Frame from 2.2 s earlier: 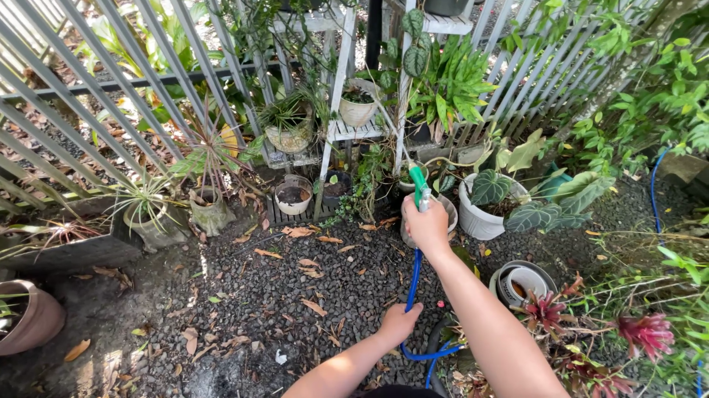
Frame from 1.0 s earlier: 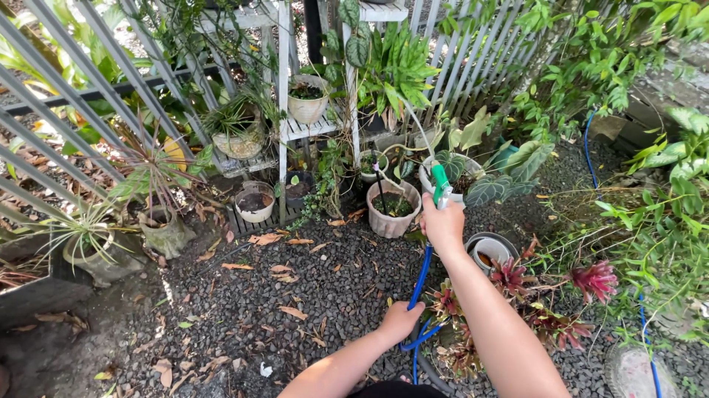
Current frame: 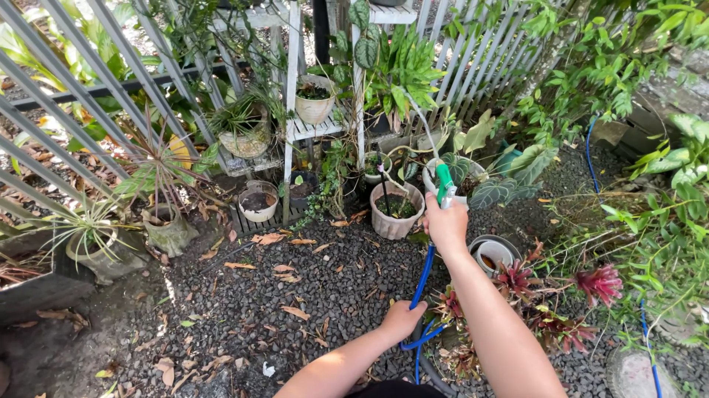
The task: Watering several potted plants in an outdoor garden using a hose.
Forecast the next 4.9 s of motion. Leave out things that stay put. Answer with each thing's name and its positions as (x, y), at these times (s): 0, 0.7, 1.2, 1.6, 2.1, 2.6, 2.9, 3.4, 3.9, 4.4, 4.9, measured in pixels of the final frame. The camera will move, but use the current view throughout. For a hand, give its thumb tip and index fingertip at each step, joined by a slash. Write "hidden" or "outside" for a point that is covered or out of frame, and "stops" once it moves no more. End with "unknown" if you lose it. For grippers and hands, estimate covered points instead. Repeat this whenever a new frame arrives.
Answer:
green spray nozzle: (445, 185) (462, 168) (450, 135) (464, 119) (504, 55) (498, 47) (496, 46) (494, 49) (498, 49) (503, 47) (484, 66)
blue garden hose: (417, 297) (427, 281) (433, 252) (437, 239) (442, 196) (440, 194) (440, 196) (443, 195) (444, 197) (444, 193) (441, 211)
left hand: (427, 301)/(413, 317) (435, 285)/(422, 299) (442, 255)/(434, 272) (448, 242)/(438, 257) (452, 197)/(444, 216) (453, 196)/(444, 215) (452, 197)/(444, 215) (454, 196)/(445, 215) (455, 199)/(443, 217) (456, 194)/(444, 209) (456, 214)/(442, 231)
right hand: (430, 195)/(428, 212) (447, 178)/(445, 193) (439, 146)/(443, 165) (450, 130)/(452, 147) (481, 74)/(472, 97) (474, 64)/(467, 90) (473, 64)/(467, 87) (471, 66)/(466, 83) (471, 66)/(467, 88) (477, 67)/(472, 84) (461, 84)/(459, 102)

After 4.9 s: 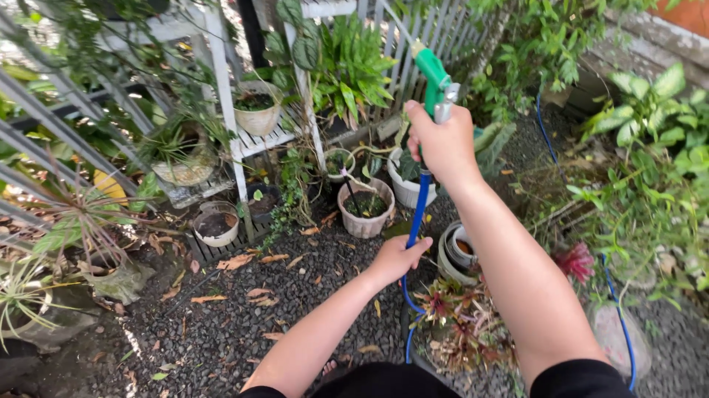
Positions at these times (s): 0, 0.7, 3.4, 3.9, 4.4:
green spray nozzle: (435, 83) (375, 171) (302, 131) (296, 152) (281, 147)
blue garden hose: (412, 239) (394, 284) (442, 324) (370, 301) (339, 299)
left hand: (429, 241)/(417, 261) (395, 199)/(380, 184) (288, 102)/(293, 106) (322, 151)/(307, 147) (298, 150)/(295, 151)
right hand: (411, 107)/(413, 128) (359, 216)/(379, 187) unknown

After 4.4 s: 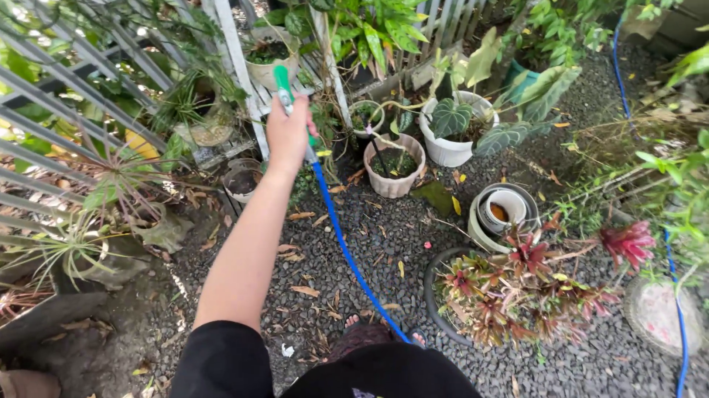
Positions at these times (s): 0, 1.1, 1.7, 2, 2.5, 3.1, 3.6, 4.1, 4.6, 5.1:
green spray nozzle: (286, 94) (275, 116) (267, 142) (265, 146) (275, 148) (271, 150) (271, 149) (291, 162) (278, 143) (268, 139)
blue garden hose: (349, 260) (343, 236) (340, 238) (340, 240) (344, 242) (340, 244) (327, 252) (369, 246) (349, 243) (334, 237)
left hand: (305, 97)/(302, 99) (297, 109)/(289, 127) (290, 140)/(283, 148) (291, 149)/(289, 149) (297, 155)/(294, 153) (290, 155)/(284, 164) (296, 162)/(282, 173) (274, 162)/(270, 142) (314, 197)/(301, 171) (331, 198)/(335, 210)

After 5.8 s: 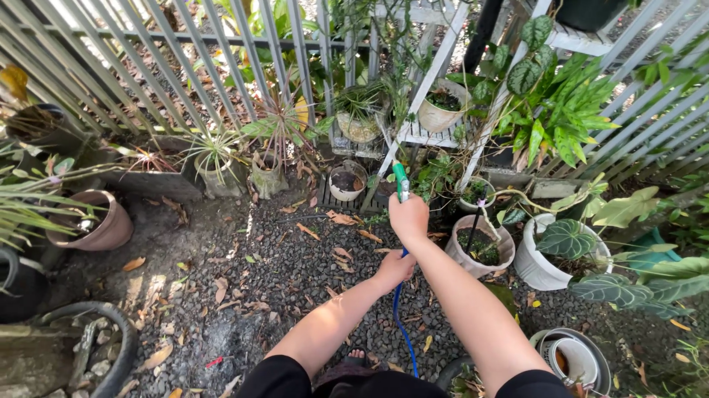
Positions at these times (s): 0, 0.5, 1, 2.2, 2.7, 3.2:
green spray nozzle: (401, 181) (403, 185) (400, 189) (409, 182) (480, 113) (499, 61)
blue garden hose: (398, 293) (393, 299) (397, 304) (409, 295) (436, 273) (446, 259)
left hand: (416, 255)/(410, 267) (416, 258)/(408, 270) (419, 262)/(411, 275) (434, 259)/(425, 271) (486, 227)/(469, 249) (477, 217)/(478, 216)
right hand: (392, 197)/(396, 206) (388, 203)/(392, 210) (388, 207)/(392, 214) (401, 198)/(404, 209) (456, 138)/(455, 157) (469, 89)/(467, 108)

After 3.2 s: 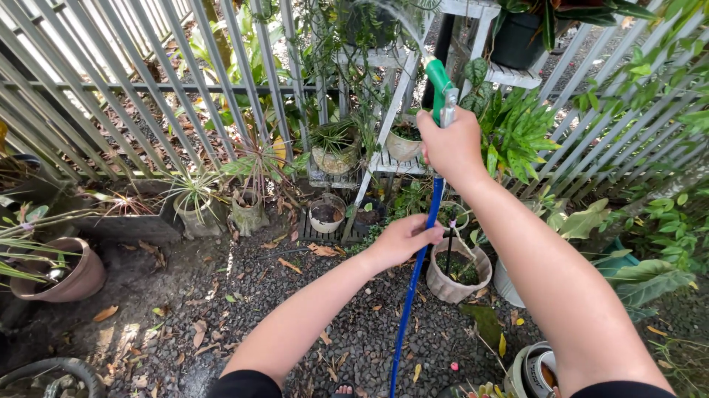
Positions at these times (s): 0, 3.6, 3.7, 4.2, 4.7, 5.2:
green spray nozzle: (443, 93) (495, 188) (486, 183) (445, 189) (424, 181) (422, 181)
blue garden hose: (417, 271) (491, 290) (478, 285) (429, 284) (395, 290) (399, 291)
left hand: (441, 229)/(442, 229) (267, 369)/(262, 379) (265, 342)/(263, 351) (356, 225)/(362, 224) (425, 262)/(418, 273) (424, 260)/(418, 270)
right hand: (421, 116)/(422, 132) (483, 204)/(488, 217) (474, 198)/(477, 209) (433, 203)/(435, 210) (410, 192)/(411, 200) (411, 192)/(413, 199)

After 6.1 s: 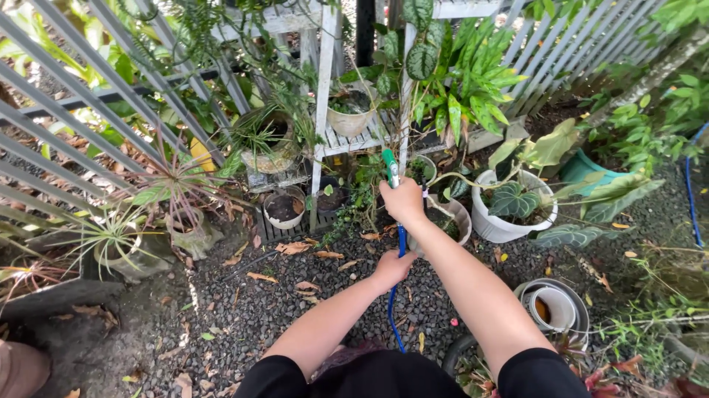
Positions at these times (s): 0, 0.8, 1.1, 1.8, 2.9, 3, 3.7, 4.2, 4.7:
green spray nozzle: (391, 168) (478, 180) (477, 177) (471, 177) (470, 191) (469, 190) (474, 192) (473, 187) (457, 172)
blue garden hose: (392, 296) (427, 306) (426, 305) (426, 305) (428, 317) (428, 317) (434, 314) (429, 309) (414, 293)
left hand: (414, 254)/(408, 270) (467, 271)/(456, 283) (466, 268)/(456, 280) (461, 269)/(452, 281) (463, 280)/(455, 291) (463, 281)/(455, 292) (473, 282)/(464, 293) (470, 277)/(460, 288) (451, 261)/(441, 270)
right hand: (385, 184)/(388, 191) (463, 193)/(462, 203) (461, 191)/(460, 201) (456, 192)/(455, 201) (455, 204)/(454, 214) (455, 205)/(455, 214) (463, 208)/(463, 214) (458, 202)/(459, 214) (443, 184)/(442, 196)

